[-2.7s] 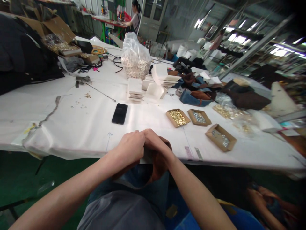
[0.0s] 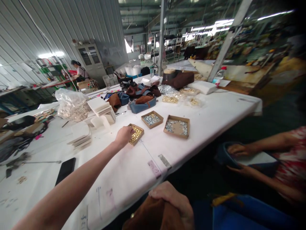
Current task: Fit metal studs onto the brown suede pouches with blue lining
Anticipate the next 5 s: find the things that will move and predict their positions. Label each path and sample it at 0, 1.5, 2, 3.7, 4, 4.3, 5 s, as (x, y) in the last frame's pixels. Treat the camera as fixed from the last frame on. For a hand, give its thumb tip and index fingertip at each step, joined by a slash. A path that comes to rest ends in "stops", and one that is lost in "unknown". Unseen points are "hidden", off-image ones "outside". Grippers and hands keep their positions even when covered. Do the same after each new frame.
brown suede pouch with blue lining: (155, 216) outside outside hidden (98, 195) (97, 192) (95, 221)
left hand: (136, 131)/(134, 133) outside outside (57, 222)/(61, 222) (59, 224)/(60, 224) (59, 222)/(59, 220) (51, 220)/(56, 217)
right hand: (161, 207)/(154, 195) outside outside unknown

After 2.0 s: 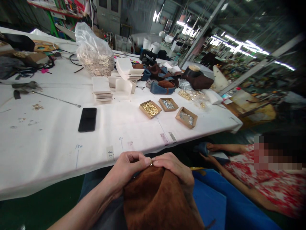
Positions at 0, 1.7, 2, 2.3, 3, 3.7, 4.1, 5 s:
brown suede pouch with blue lining: (157, 199) hidden (135, 141) (134, 140) (146, 153) (153, 176) (168, 164) (150, 145)
small gold metal stud: (151, 165) hidden hidden hidden hidden (130, 176) hidden hidden
left hand: (154, 162)/(147, 169) (102, 149)/(104, 150) (99, 151)/(102, 151) (99, 150)/(102, 148) (103, 145)/(105, 145) (140, 149)/(142, 151) unknown

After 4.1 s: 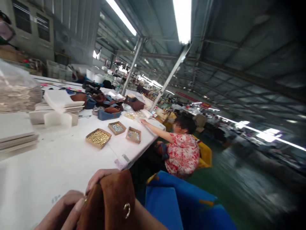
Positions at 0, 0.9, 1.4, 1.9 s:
brown suede pouch with blue lining: (109, 203) (98, 184) (95, 178) (88, 182)

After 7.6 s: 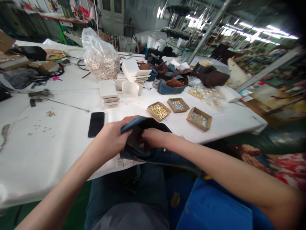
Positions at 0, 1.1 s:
left hand: (132, 130)/(130, 135) (137, 121)/(132, 127)

